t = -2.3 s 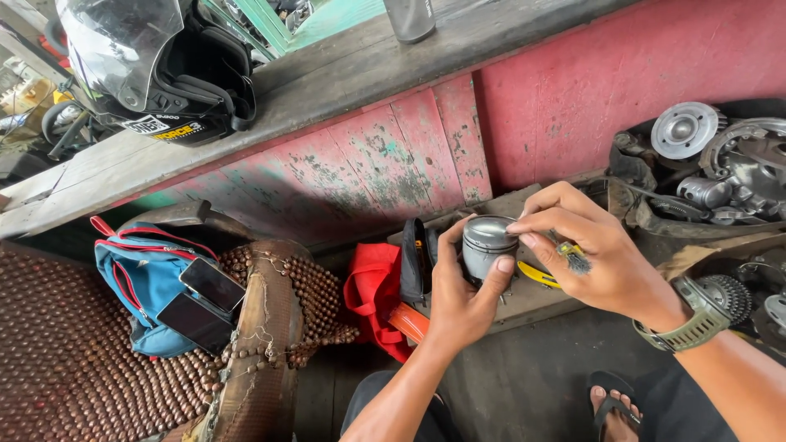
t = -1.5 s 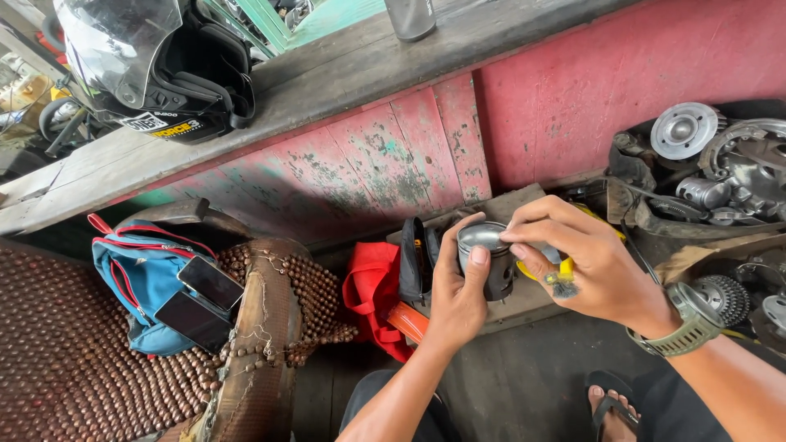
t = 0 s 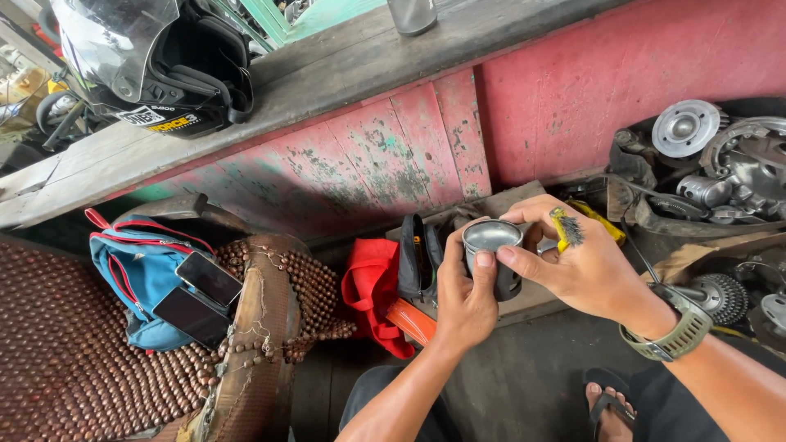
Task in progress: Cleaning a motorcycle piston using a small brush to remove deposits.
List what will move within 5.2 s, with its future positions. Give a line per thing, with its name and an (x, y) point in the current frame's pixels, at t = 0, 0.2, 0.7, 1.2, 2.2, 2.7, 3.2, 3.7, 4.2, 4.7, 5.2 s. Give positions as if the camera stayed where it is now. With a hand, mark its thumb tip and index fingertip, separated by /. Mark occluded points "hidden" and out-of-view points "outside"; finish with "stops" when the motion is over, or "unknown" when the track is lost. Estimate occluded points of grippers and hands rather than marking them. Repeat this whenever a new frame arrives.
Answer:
left hand: (485, 253)/(486, 227) (488, 250)/(494, 221) (485, 251)/(480, 214) (489, 253)/(477, 213) (478, 255)/(468, 219) (477, 255)/(469, 221) (475, 255)/(469, 220) (475, 254)/(470, 221) (475, 254)/(473, 223) (455, 248)/(472, 222) (462, 250)/(475, 224)
right hand: (504, 255)/(504, 225) (507, 252)/(506, 224) (505, 250)/(502, 221) (512, 253)/(508, 223) (502, 258)/(501, 222) (501, 260)/(502, 223) (502, 261)/(505, 224) (502, 257)/(504, 227) (505, 257)/(502, 230) (509, 237)/(501, 233) (508, 245)/(504, 235)

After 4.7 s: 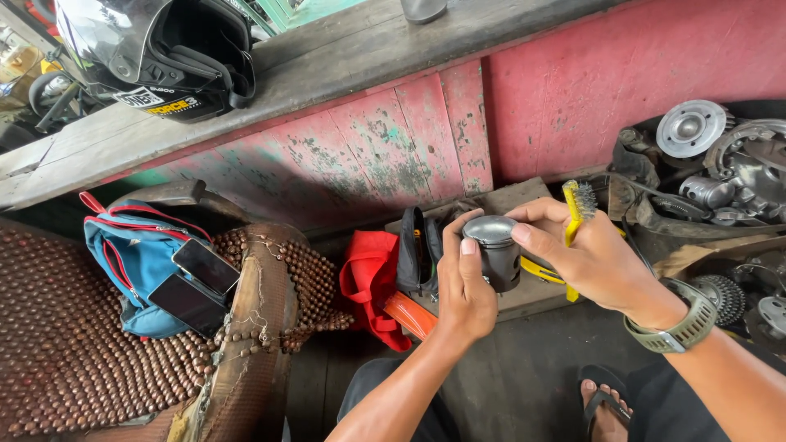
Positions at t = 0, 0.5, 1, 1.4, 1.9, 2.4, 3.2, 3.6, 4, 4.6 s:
silver metal piston: (494, 252) (496, 252) (494, 252) (488, 244) (482, 238) (481, 241) (487, 248) stops
small yellow wire brush: (571, 238) (570, 237) (571, 237) (583, 203) (562, 242) (576, 220) (573, 226) (565, 238) (580, 220) (576, 226)
left hand: (463, 241)/(479, 216) (469, 244)/(482, 217) (471, 244)/(479, 212) (518, 259)/(481, 207) (509, 260)/(476, 198) (505, 254)/(484, 206) (484, 260)/(492, 216) (491, 259)/(495, 219) (487, 260)/(491, 211) (491, 262)/(494, 217)
right hand: (517, 231)/(508, 227) (516, 240)/(511, 230) (515, 241)/(507, 223) (568, 219)/(552, 195) (535, 249)/(531, 241) (550, 236)/(550, 234) (538, 239)/(546, 245) (536, 255)/(538, 254) (550, 234)/(550, 233) (542, 240)/(549, 239)

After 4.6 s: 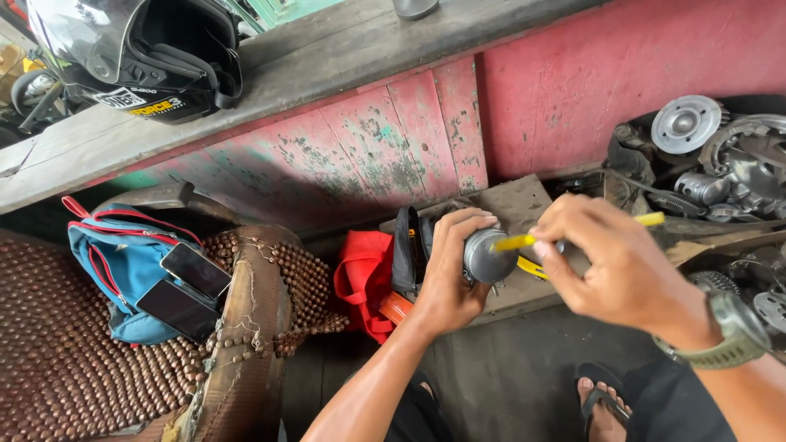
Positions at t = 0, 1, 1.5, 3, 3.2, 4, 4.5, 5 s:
silver metal piston: (488, 257) (489, 255) (491, 254) (469, 235) (465, 236) (477, 249) stops
small yellow wire brush: (576, 232) (584, 229) (563, 255) (598, 205) (586, 208) (549, 236) (562, 213) (543, 243)
left hand: (488, 268)/(490, 222) (488, 263)/(491, 220) (485, 266)/(492, 222) (485, 251)/(475, 214) (461, 240)/(470, 216) (450, 231)/(488, 222) (451, 244)/(483, 224) (461, 241)/(488, 227)
right hand: (541, 246)/(548, 245) (548, 235)/(552, 237) (523, 263)/(528, 263) (565, 207)/(566, 202) (555, 215)/(554, 209) (524, 253)/(530, 256) (541, 232)/(543, 234) (519, 265)/(517, 268)

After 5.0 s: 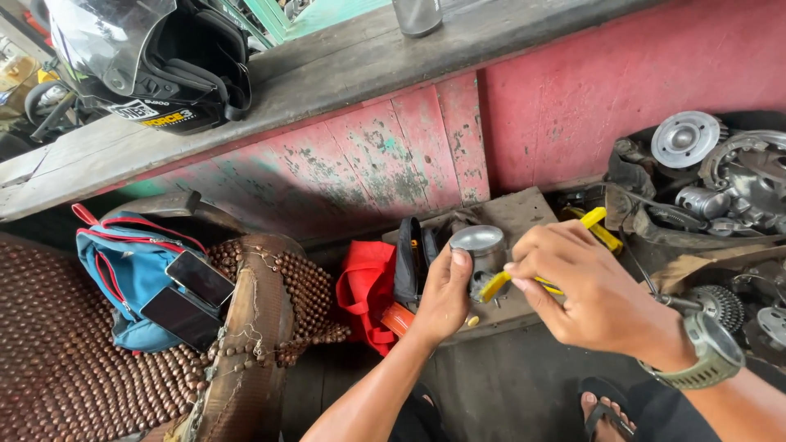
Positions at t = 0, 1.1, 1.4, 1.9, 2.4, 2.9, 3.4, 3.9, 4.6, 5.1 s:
small yellow wire brush: (542, 254) (551, 252) (551, 257) (583, 226) (562, 251) (589, 223) (564, 248) (583, 225) (591, 217) (561, 249)
left hand: (462, 252)/(488, 238) (447, 239)/(499, 247) (446, 239)/(494, 259) (449, 248)/(488, 241) (446, 240)/(497, 237) (454, 247)/(488, 238) (448, 243)/(493, 232) (449, 246)/(494, 231) stops
right hand: (519, 276)/(516, 278) (514, 274)/(520, 280) (516, 278)/(523, 288) (550, 243)/(549, 248) (525, 270)/(526, 275) (558, 243)/(558, 243) (530, 268)/(534, 273) (555, 244)/(555, 245) (563, 237)/(563, 239) (529, 270)/(532, 275)

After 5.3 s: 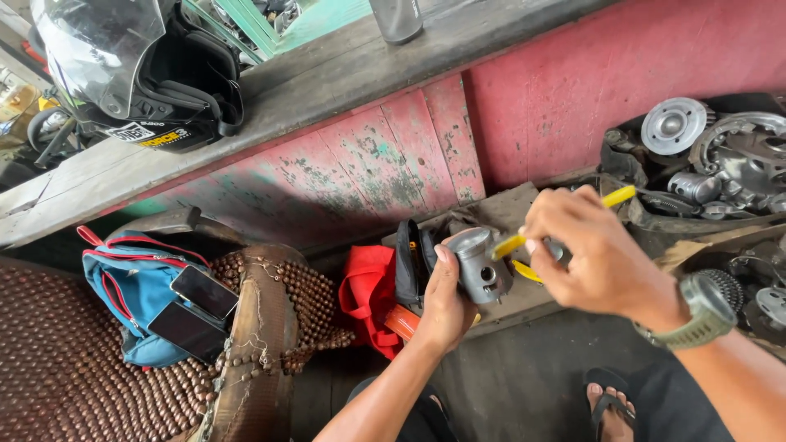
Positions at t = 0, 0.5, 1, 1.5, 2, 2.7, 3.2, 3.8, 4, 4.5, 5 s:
small yellow wire brush: (564, 222) (546, 240) (565, 222) (549, 244) (562, 226) (567, 225) (548, 247) (559, 231) (553, 239) (555, 236) (550, 241)
right hand: (535, 244)/(538, 250) (514, 263)/(518, 269) (538, 244)/(540, 245) (519, 266)/(525, 272) (536, 246)/(539, 248) (540, 246)/(542, 246) (521, 268)/(528, 272) (532, 253)/(535, 256) (527, 261)/(534, 264) (530, 254)/(534, 256) (523, 263)/(530, 266)

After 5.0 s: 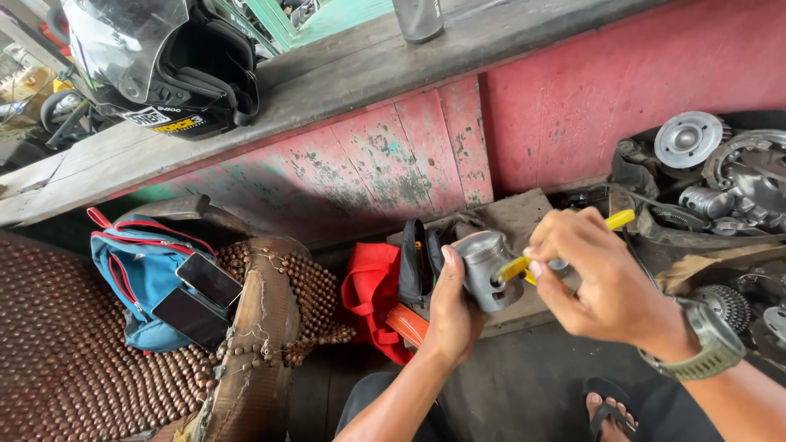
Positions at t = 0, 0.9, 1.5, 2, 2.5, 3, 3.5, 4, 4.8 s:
small yellow wire brush: (565, 244) (567, 241) (577, 232) (567, 242) (570, 241) (575, 235) (564, 248) (580, 230) (580, 230)
right hand: (537, 265)/(543, 268) (539, 259)/(543, 261) (552, 250)/(552, 248) (541, 263)/(545, 264) (541, 263)/(545, 265) (546, 252)/(548, 251) (535, 268)/(537, 270) (552, 250)/(550, 248) (553, 250)/(553, 249)

